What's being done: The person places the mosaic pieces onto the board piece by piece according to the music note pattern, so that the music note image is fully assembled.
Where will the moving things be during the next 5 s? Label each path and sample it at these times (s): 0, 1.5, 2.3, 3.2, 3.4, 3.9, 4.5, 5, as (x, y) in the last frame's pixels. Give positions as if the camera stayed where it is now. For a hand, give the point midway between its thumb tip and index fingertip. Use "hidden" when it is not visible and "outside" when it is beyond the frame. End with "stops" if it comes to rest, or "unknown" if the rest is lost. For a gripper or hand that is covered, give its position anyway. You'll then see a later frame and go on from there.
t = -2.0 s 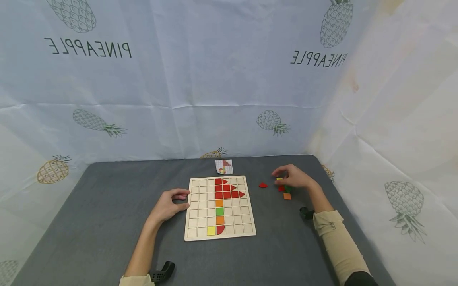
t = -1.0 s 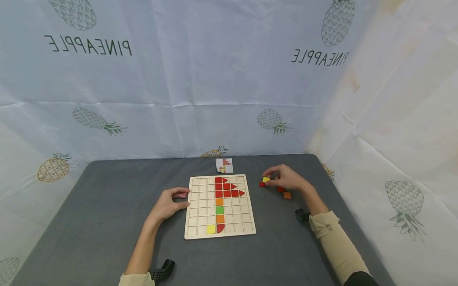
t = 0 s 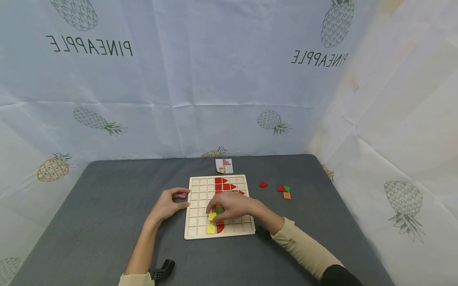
orange square tile: (287, 195) hidden (287, 196) (275, 191) (265, 190) (233, 200) (208, 215) (202, 219)
right hand: (209, 222) (246, 196) (286, 197) (276, 193) (264, 193) (232, 204) (205, 220) (199, 224)

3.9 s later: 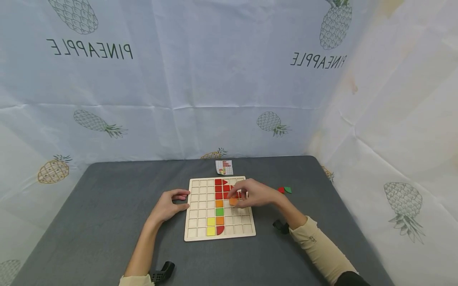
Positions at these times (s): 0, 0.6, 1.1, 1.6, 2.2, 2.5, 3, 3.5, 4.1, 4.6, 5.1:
orange square tile: (233, 202) (208, 217) (202, 221) stops
green quarter-circle tile: (288, 190) (288, 190) (288, 190) (288, 190) (288, 190) (288, 190) (288, 190) (287, 190) (274, 184) (243, 192) (214, 213)
right hand: (231, 205) (205, 222) (199, 226) (206, 220) (254, 192) (276, 187) (289, 190) (289, 192) (274, 187) (243, 196) (212, 217)

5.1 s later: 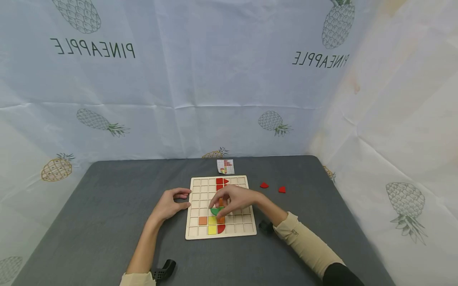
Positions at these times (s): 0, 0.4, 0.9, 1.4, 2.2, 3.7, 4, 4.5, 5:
green quarter-circle tile: (215, 211) (204, 226) (203, 231) stops
red quarter-circle tile: (282, 190) (282, 190) (282, 190) (282, 190) (282, 190) (276, 185) (264, 185) (237, 192) (217, 206)
right hand: (213, 216) (202, 232) (201, 235) (200, 235) (231, 199) (275, 190) (261, 189) (234, 196) (213, 212)

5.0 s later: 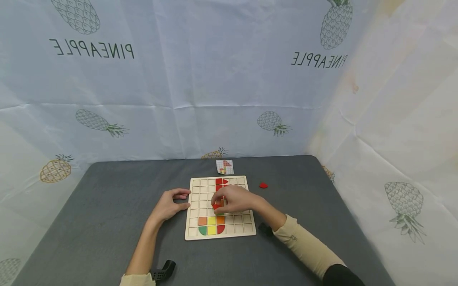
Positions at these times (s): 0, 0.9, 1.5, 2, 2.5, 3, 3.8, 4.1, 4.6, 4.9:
red quarter-circle tile: (263, 186) (263, 186) (263, 186) (263, 186) (264, 186) (264, 185) (266, 188) (263, 190) (249, 189) (235, 193)
right hand: (212, 213) (210, 214) (209, 214) (226, 198) (253, 186) (263, 188) (267, 191) (265, 192) (251, 192) (233, 197)

